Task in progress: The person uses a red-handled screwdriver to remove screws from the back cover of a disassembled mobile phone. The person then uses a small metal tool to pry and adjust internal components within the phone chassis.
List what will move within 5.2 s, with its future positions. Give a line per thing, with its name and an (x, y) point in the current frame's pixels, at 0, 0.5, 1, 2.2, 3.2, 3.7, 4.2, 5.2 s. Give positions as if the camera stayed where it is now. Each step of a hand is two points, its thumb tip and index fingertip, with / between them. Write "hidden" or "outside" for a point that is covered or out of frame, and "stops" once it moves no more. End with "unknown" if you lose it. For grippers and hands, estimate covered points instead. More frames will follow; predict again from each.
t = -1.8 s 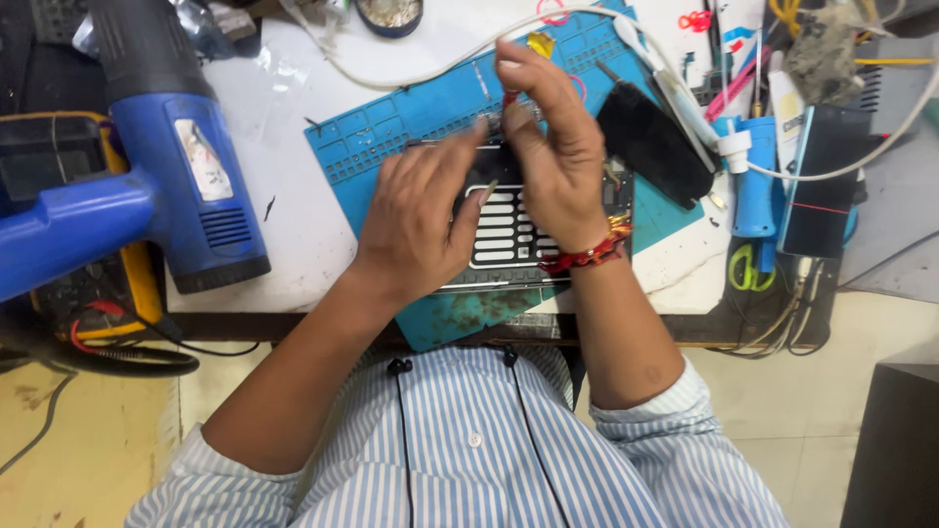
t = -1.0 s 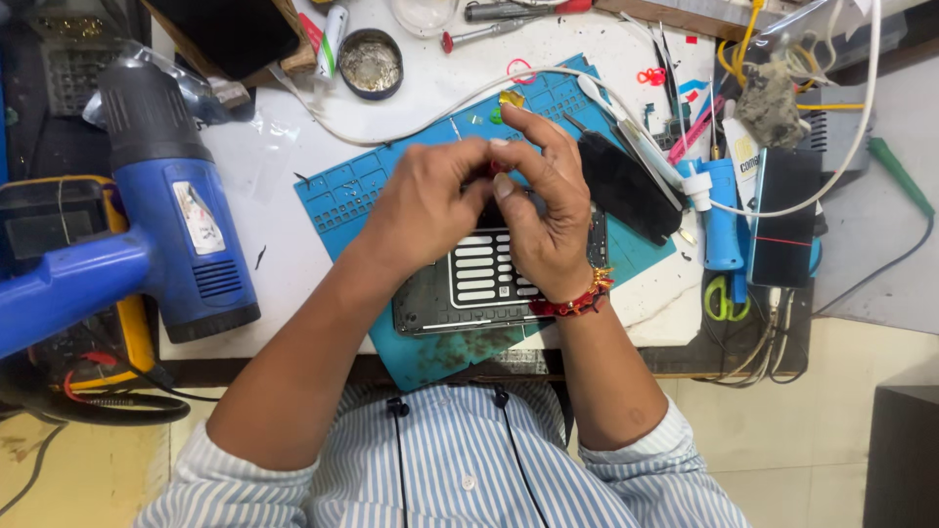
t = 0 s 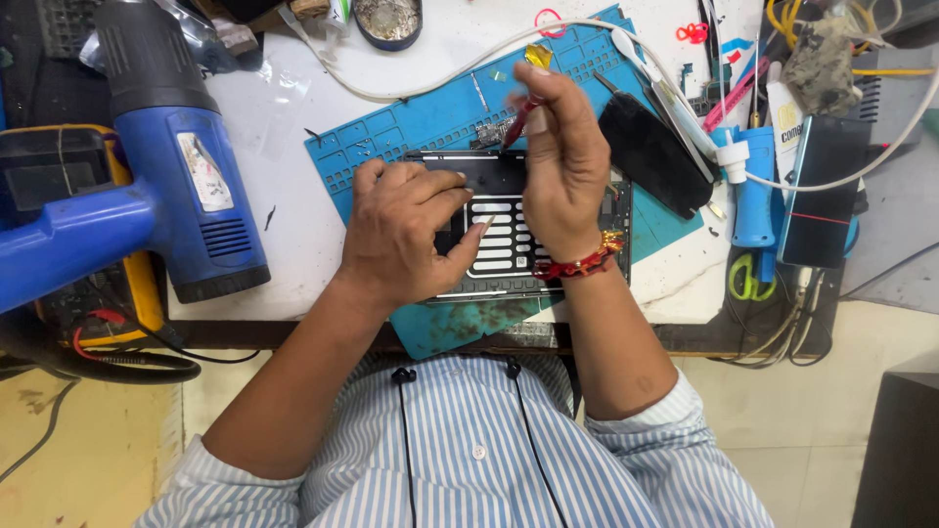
red-handled screwdriver: (519, 119) (522, 109) (514, 124) (530, 121) (498, 119) (503, 117) (500, 128) (504, 125)
left hand: (479, 228)/(464, 196) (476, 222)/(463, 195) (476, 222)/(463, 195) (473, 206)/(458, 204) (463, 155)/(471, 97) (496, 134)/(497, 99) (493, 216)/(469, 195) (490, 264)/(472, 206)
right hand: (525, 118)/(530, 78) (521, 112)/(523, 73) (526, 113)/(537, 71) (542, 117)/(566, 78) (509, 128)/(491, 89) (511, 137)/(496, 89) (505, 127)/(505, 87) (512, 109)/(517, 62)

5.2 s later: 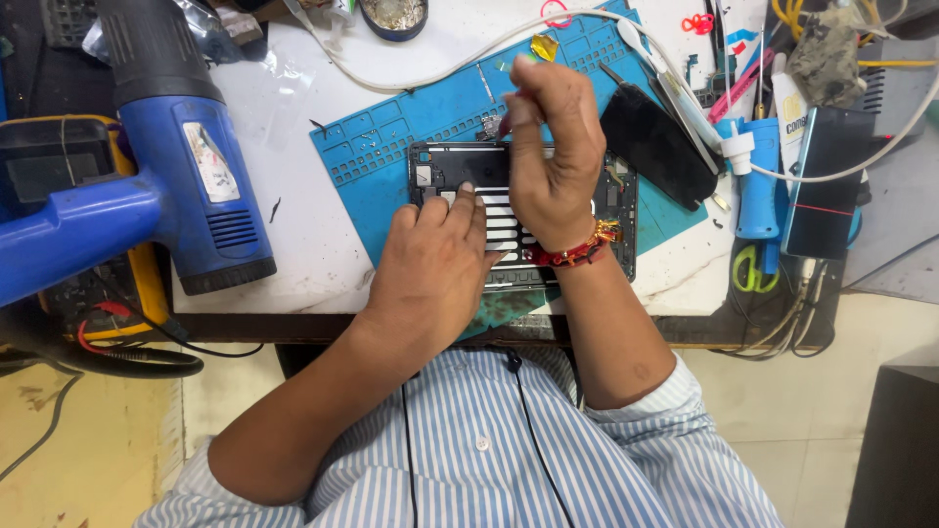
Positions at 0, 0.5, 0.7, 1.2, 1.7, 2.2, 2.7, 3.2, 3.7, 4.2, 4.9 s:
red-handled screwdriver: (508, 117) (535, 115) (554, 145) (530, 152) (555, 158) (556, 156) (552, 156) (551, 154) (538, 135) (542, 122) (549, 118)
left hand: (493, 258)/(474, 200) (498, 249)/(485, 201) (489, 226)/(473, 182) (375, 155)/(370, 127) (467, 206)/(452, 163) (492, 219)/(479, 179) (502, 217)/(498, 181) (498, 214)/(499, 177) stops
right hand: (516, 101)/(522, 53) (551, 105)/(581, 53) (569, 149)/(605, 110) (543, 155)/(570, 118) (569, 165)/(603, 129) (571, 162)/(605, 126) (565, 162)/(598, 127) (561, 160)/(594, 123) (551, 125)/(566, 86) (561, 114)/(569, 68) (554, 114)/(587, 62)

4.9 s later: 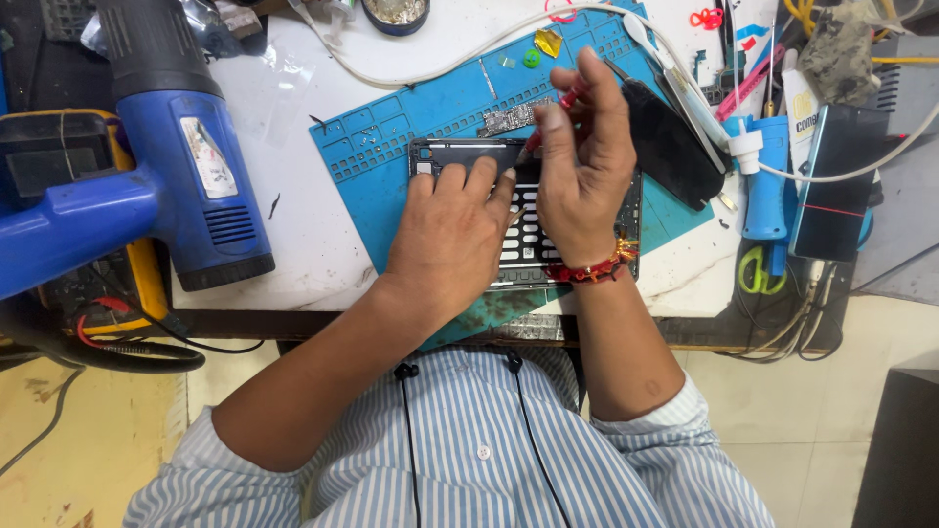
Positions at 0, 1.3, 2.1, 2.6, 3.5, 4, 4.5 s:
red-handled screwdriver: (552, 119) (497, 119) (476, 121) (478, 120) (462, 96) (465, 95) (493, 116)
left hand: (501, 218)/(504, 175) (410, 181)/(403, 132) (426, 189)/(420, 150) (455, 199)/(440, 158) (458, 202)/(444, 156) (456, 201)/(443, 154) (449, 187)/(431, 159)
right hand: (557, 115)/(591, 62) (509, 123)/(537, 85) (481, 120)/(504, 82) (485, 119)/(509, 80) (465, 76)/(462, 26) (470, 86)/(489, 28) (507, 114)/(540, 65)

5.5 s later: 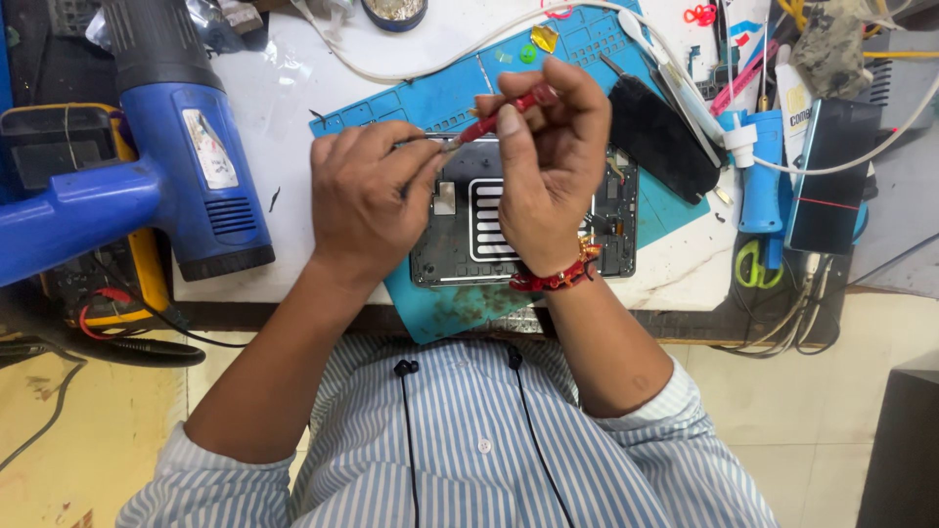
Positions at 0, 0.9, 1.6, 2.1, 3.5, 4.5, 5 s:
red-handled screwdriver: (499, 117) (688, 229) (467, 192) hidden (439, 178) (441, 170) (480, 160)
left hand: (435, 164)/(429, 150) (377, 206)/(339, 151) (437, 253)/(422, 215) (433, 249)/(420, 213) (436, 250)/(422, 215) (434, 252)/(421, 213) (426, 243)/(411, 206)
right hand: (515, 118)/(551, 83) (701, 240)/(763, 229) (474, 198)/(494, 167) (435, 211)/(429, 190) (443, 175)/(433, 139) (447, 167)/(437, 129) (486, 158)/(506, 116)

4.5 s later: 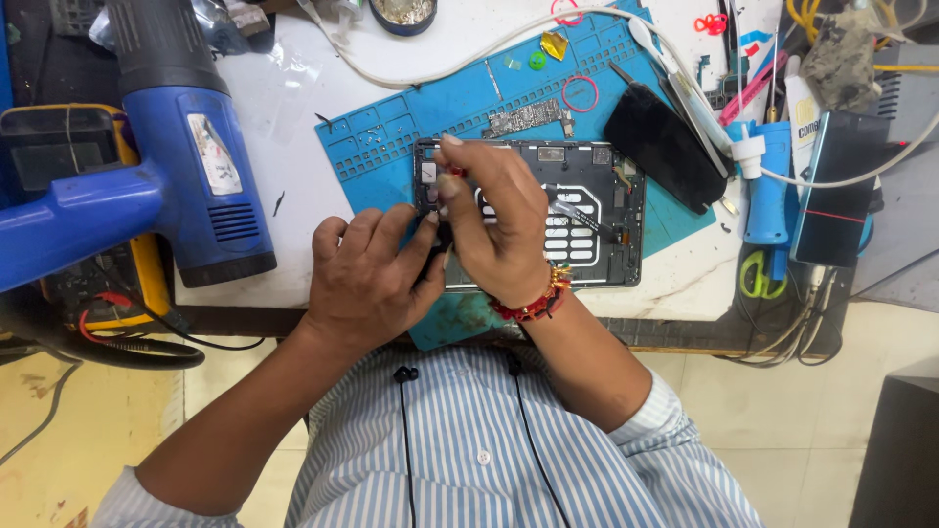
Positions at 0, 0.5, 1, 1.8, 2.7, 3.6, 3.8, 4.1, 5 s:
red-handled screwdriver: (450, 179) (489, 168) (491, 171) hidden (685, 178) (638, 167) (627, 175) (619, 182) (629, 174)
black device chassis with white grid pattern: (528, 216) (528, 216) (528, 216) (528, 216) (535, 217) (513, 227) (507, 226) (499, 236) (494, 237)
black smartphone: (666, 148) (666, 148) (666, 148) (666, 148) (666, 148) (666, 148) (666, 148) (670, 150) (700, 129)
left hand: (440, 258)/(427, 218) (432, 249)/(418, 212) (446, 232)/(431, 208) (370, 167)/(367, 126) (511, 304)/(493, 140) (459, 322)/(453, 165) (461, 319)/(461, 149) (618, 128)/(619, 97) (576, 266)/(574, 208)
right hand: (456, 175)/(448, 138) (496, 167)/(517, 125) (503, 170)/(528, 134) (813, 209)/(896, 177) (691, 181)/(739, 163) (648, 162)/(670, 135) (646, 166)/(663, 139) (612, 192)/(633, 179) (647, 180)/(662, 149)

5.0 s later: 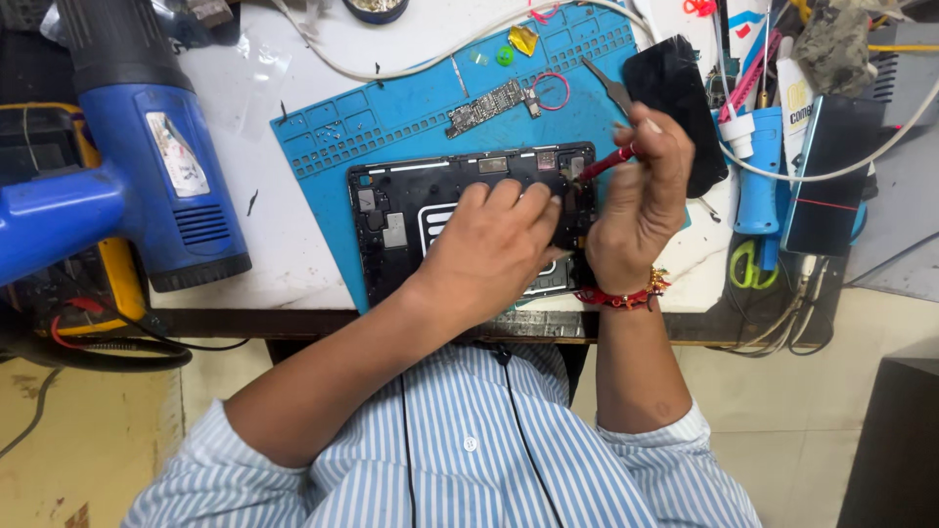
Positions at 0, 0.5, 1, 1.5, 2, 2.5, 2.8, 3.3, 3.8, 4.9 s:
red-handled screwdriver: (607, 161) (597, 169) (605, 165) (610, 156) (601, 165) (632, 166) (645, 142) (615, 133) (592, 125) (589, 122)
left hand: (558, 257)/(554, 198) (559, 267)/(550, 187) (558, 268)/(553, 186) (558, 268)/(552, 187) (560, 270)/(553, 186) (555, 235)/(550, 176) (538, 220)/(527, 211) (532, 232)/(520, 226) (372, 141)/(377, 114) (556, 238)/(541, 150)
right hand: (626, 167)/(639, 134) (626, 163)/(641, 128) (624, 159)/(640, 123) (623, 156)/(650, 116) (628, 159)/(649, 116) (641, 165)/(688, 129) (659, 143)/(704, 114) (599, 133)/(634, 112) (601, 119)/(610, 90) (609, 110)/(621, 73)

